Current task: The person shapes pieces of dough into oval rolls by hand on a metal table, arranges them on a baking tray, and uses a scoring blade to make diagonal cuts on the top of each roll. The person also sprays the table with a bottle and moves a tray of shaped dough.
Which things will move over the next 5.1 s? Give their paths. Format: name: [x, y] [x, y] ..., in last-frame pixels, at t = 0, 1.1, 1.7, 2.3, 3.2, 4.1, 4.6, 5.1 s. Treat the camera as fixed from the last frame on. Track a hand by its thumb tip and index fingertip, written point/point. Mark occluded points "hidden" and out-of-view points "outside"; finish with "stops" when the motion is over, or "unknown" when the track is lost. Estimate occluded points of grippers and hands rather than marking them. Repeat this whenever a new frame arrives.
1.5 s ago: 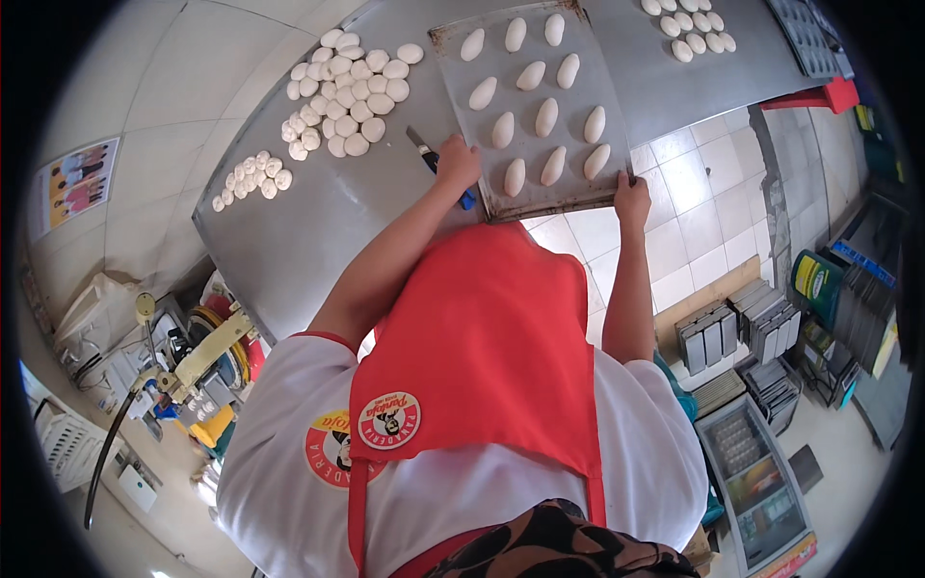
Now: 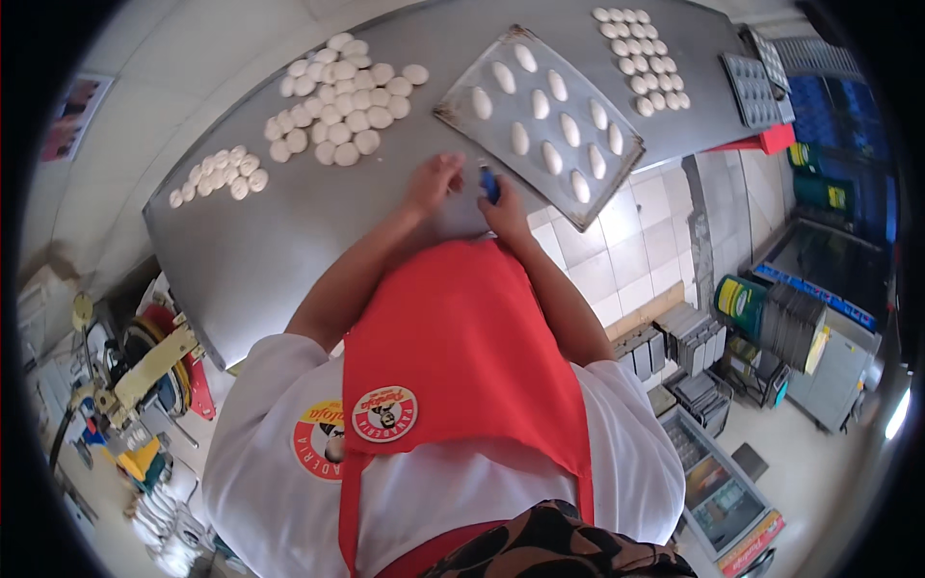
blue-handled knife: [487, 179] [567, 96] [537, 148] [500, 195] [497, 198] [508, 165] [524, 134] [504, 112]
left hand: [459, 158]/[460, 174] [421, 175]/[409, 170] [484, 159]/[488, 145] [479, 164]/[479, 149] [461, 155]/[457, 144] [474, 123]/[471, 109] [476, 109]/[471, 96] [481, 95]/[478, 80]
right hand: [476, 197]/[489, 182] [573, 110]/[580, 100] [536, 165]/[545, 155] [507, 212]/[507, 177] [510, 221]/[504, 188] [515, 182]/[510, 150] [525, 152]/[525, 122] [516, 128]/[512, 99]

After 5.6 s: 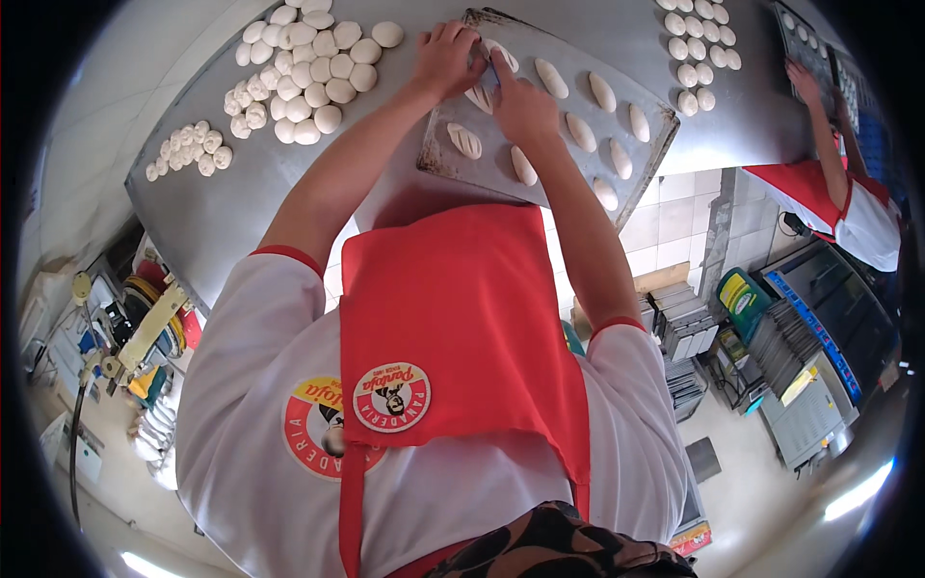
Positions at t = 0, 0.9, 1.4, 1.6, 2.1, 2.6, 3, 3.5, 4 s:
blue-handled knife: [490, 71] [559, 102] [544, 90] [567, 157] [550, 169] [540, 143] [549, 208] [535, 208] [520, 177]
left hand: [480, 59]/[476, 40] [540, 80]/[544, 64] [535, 72]/[533, 57] [528, 68]/[525, 54] [527, 112]/[530, 96] [516, 105]/[518, 91] [515, 110]/[516, 95] [510, 158]/[514, 142] [510, 153]/[512, 138]
right hand: [499, 93]/[499, 56] [557, 127]/[568, 87] [545, 114]/[552, 76] [566, 182]/[576, 143] [543, 193]/[558, 156] [533, 169]/[550, 131] [543, 231]/[559, 194] [529, 235]/[544, 199] [519, 204]/[532, 168]

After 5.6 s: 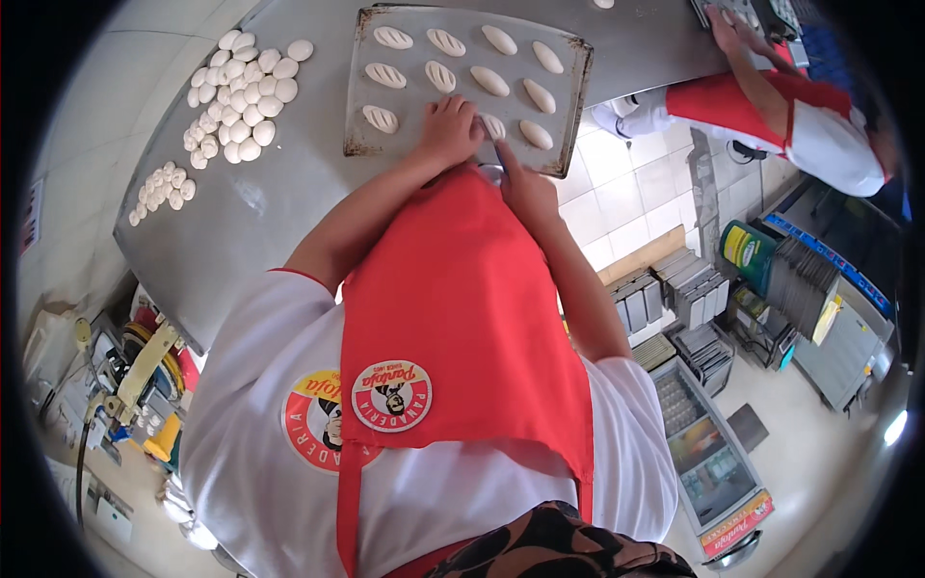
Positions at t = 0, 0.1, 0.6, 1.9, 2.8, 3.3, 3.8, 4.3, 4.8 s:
blue-handled knife: [499, 150] [521, 169] [526, 130] [530, 92] [533, 94] [569, 112] [567, 110] [573, 141] [564, 149]
left hand: [479, 127]/[475, 114] [476, 123]/[471, 111] [488, 88]/[485, 73] [497, 52]/[497, 37] [486, 46]/[484, 33] [541, 67]/[542, 53] [528, 62]/[528, 48] [524, 60]/[526, 48] [529, 103]/[531, 88]
right hand: [505, 178]/[506, 141] [523, 193]/[524, 156] [530, 154]/[530, 120] [535, 115]/[536, 83] [539, 120]/[540, 85] [570, 132]/[575, 99] [566, 133]/[572, 99] [571, 160]/[578, 125] [562, 173]/[571, 139]

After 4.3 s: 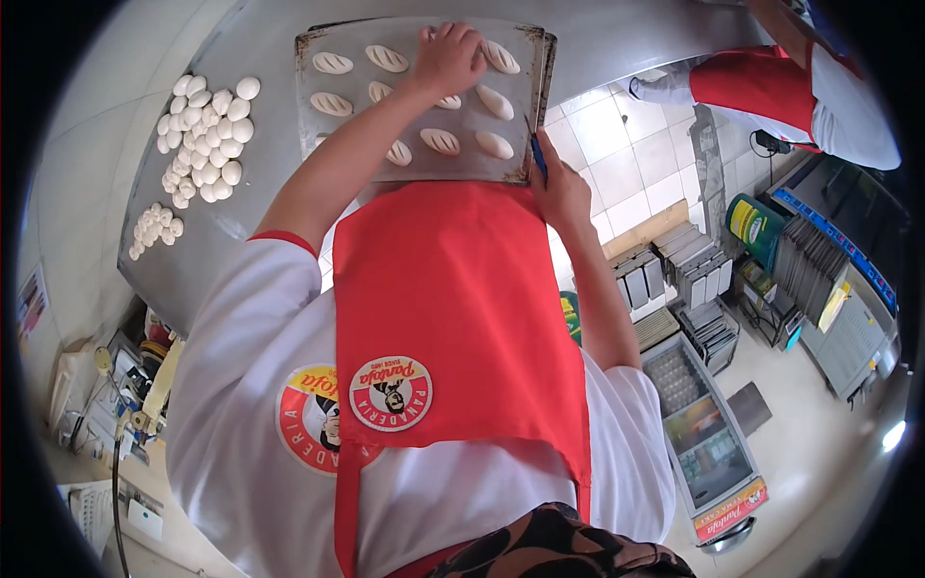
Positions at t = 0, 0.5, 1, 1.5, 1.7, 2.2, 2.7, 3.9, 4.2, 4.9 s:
metal baking tray with oval rolls: [421, 98] [421, 98] [421, 98] [421, 98] [421, 98] [421, 98] [421, 98] [400, 61] [375, 91] [318, 352]
blue-handled knife: [535, 146] [527, 155] [517, 144] [524, 182] [512, 169] [511, 184] [509, 191] [551, 140] [584, 80] [554, 82]
left hand: [478, 57]/[479, 43] [487, 106]/[487, 89] [481, 98]/[479, 84] [487, 134]/[490, 121] [492, 148]/[495, 136] [480, 140]/[480, 127] [478, 138]/[475, 126] [316, 80]/[328, 80] [298, 143]/[316, 122] [353, 393]/[341, 371]
right hand: [533, 167]/[539, 127] [526, 179]/[535, 142] [521, 162]/[526, 125] [526, 202]/[532, 167] [518, 186]/[522, 151] [516, 202]/[519, 169] [514, 210]/[520, 178] [533, 141]/[529, 141] [573, 96]/[586, 84] [405, 159]/[391, 148]

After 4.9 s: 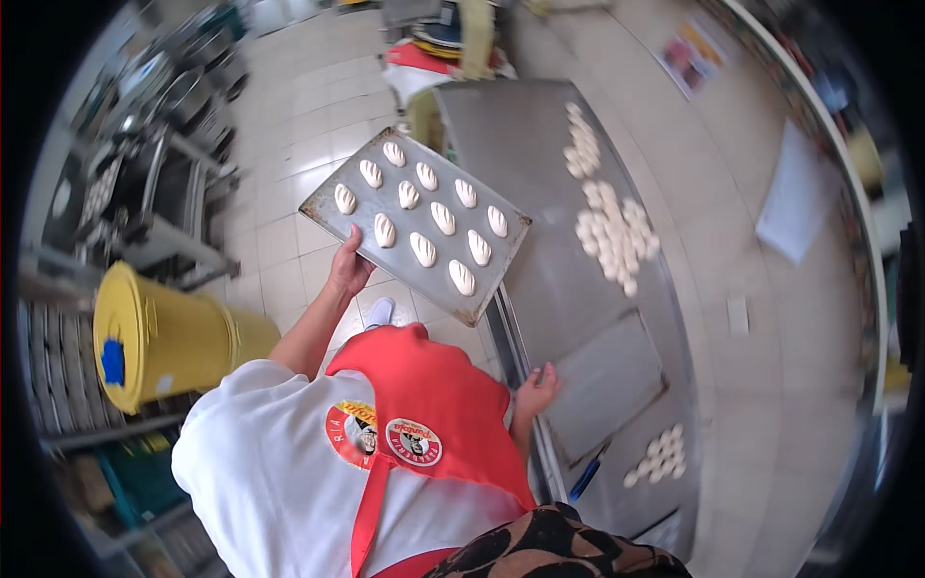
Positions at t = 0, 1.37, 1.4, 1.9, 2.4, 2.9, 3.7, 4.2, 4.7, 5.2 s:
metal baking tray with oval rolls: [416, 220] [256, 97] [253, 95] [272, 32] outside outside outside outside outside hidden
left hand: [352, 224]/[373, 223] [226, 139]/[237, 137] [224, 137]/[235, 135] [247, 64]/[259, 61] outside outside outside [357, 7]/[355, 12] [370, 31]/[371, 35] [349, 88]/[349, 98]
right hand: [540, 370]/[553, 364] [368, 137]/[372, 145] [357, 124]/[360, 135] [322, 26]/[315, 32] outside outside outside [331, 24]/[332, 33] [310, 59]/[310, 69] [267, 99]/[262, 102]

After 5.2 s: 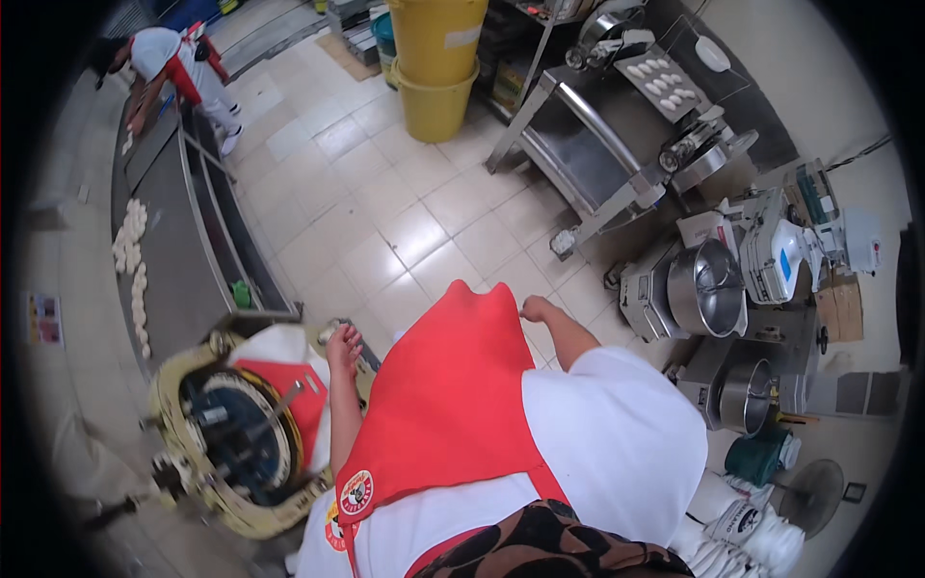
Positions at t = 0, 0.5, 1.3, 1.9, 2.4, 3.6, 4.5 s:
empty metal baking tray: [150, 147] [150, 147] [150, 147] [150, 147] [141, 169] [128, 179] [128, 179]
round dough piece: hidden hidden [160, 302] [168, 311] [207, 307] [190, 304] hidden
left hand: [339, 323]/[345, 321] [280, 235]/[287, 235] [162, 298]/[161, 300] [162, 314]/[168, 314] [201, 314]/[208, 311] [192, 298]/[188, 301] [183, 304]/[184, 310]
right hand: [515, 315]/[524, 312] [426, 242]/[440, 247] [292, 160]/[298, 161] [192, 165]/[193, 164] [163, 169]/[165, 166] [158, 293]/[156, 297] [170, 280]/[166, 281]

